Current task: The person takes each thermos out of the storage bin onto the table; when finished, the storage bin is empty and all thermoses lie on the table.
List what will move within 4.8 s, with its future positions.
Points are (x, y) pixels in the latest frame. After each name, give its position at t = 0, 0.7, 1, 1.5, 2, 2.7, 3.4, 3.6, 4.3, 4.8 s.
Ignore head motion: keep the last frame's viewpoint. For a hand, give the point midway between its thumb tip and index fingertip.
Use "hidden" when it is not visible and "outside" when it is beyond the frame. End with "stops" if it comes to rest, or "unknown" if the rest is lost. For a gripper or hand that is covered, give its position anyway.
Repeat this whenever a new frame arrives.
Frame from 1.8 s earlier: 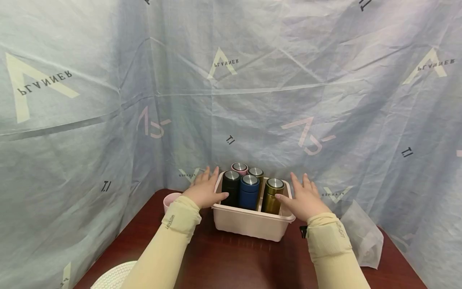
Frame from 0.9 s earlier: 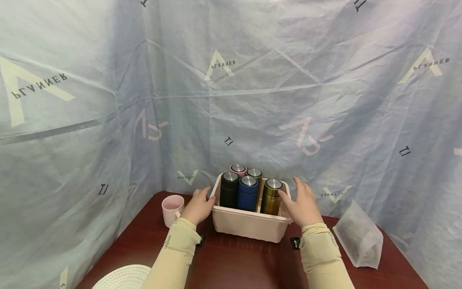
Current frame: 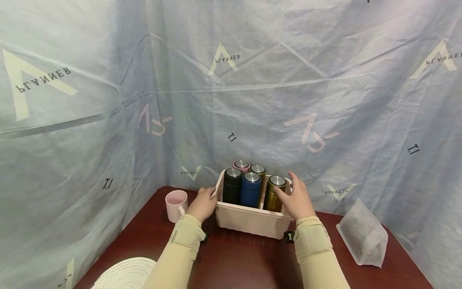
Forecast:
gold thermos: (274, 195) (274, 193) (274, 193) (274, 194) (273, 194) (276, 190) (278, 188) (279, 188) (280, 184) (283, 183)
right hand: (286, 179) (280, 181) (279, 183) (279, 183) (279, 183) (282, 177) (286, 173) (287, 170) (288, 164) (291, 163)

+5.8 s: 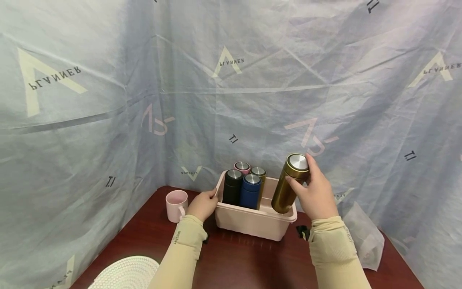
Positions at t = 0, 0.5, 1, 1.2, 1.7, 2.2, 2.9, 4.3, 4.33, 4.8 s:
gold thermos: (290, 184) (294, 184) (302, 186) (304, 188) (314, 191) (328, 202) (334, 215) (330, 226) (330, 227) (329, 231)
right hand: (300, 164) (302, 164) (313, 169) (317, 170) (327, 173) (343, 182) (351, 193) (342, 204) (341, 205) (339, 209)

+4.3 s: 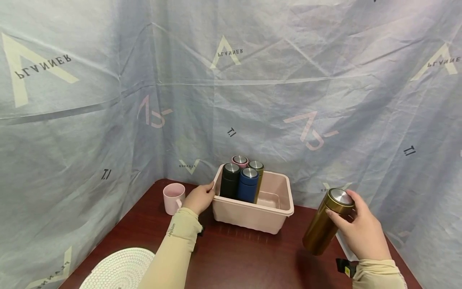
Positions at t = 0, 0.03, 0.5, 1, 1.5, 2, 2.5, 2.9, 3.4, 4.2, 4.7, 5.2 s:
gold thermos: (327, 222) (327, 222) (326, 227) (325, 231) (324, 235) (323, 238) (323, 238) (322, 238) (323, 228) stops
right hand: (339, 200) (339, 201) (337, 205) (335, 208) (334, 211) (332, 214) (332, 214) (332, 214) (335, 207) (324, 194) (308, 187) (295, 184)

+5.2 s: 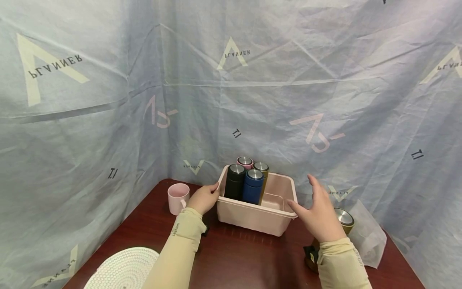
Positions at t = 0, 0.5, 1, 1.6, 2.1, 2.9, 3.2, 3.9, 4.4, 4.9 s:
right hand: (302, 186) (295, 184) (288, 181) (279, 180) (274, 177) (263, 175) (261, 176) (258, 177) stops

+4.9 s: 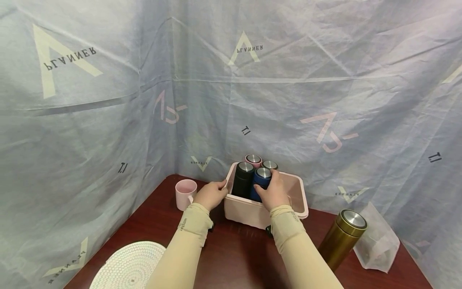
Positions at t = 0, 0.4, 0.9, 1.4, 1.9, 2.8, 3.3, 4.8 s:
blue thermos: (261, 185) (261, 184) (261, 185) (263, 184) (266, 183) (274, 182) (276, 182) (288, 180)
right hand: (266, 177) (266, 177) (267, 178) (268, 175) (273, 173) (282, 169) (285, 167) (299, 163)

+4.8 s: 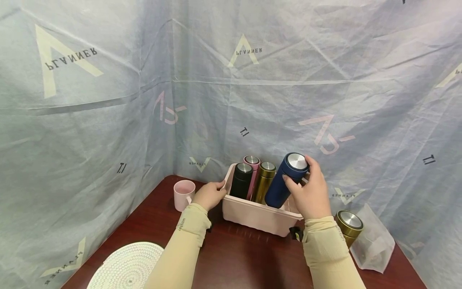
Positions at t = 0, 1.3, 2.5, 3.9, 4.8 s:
blue thermos: (286, 181) (298, 178) (313, 192) (318, 206) (314, 214)
right hand: (297, 165) (313, 164) (329, 173) (334, 188) (328, 195)

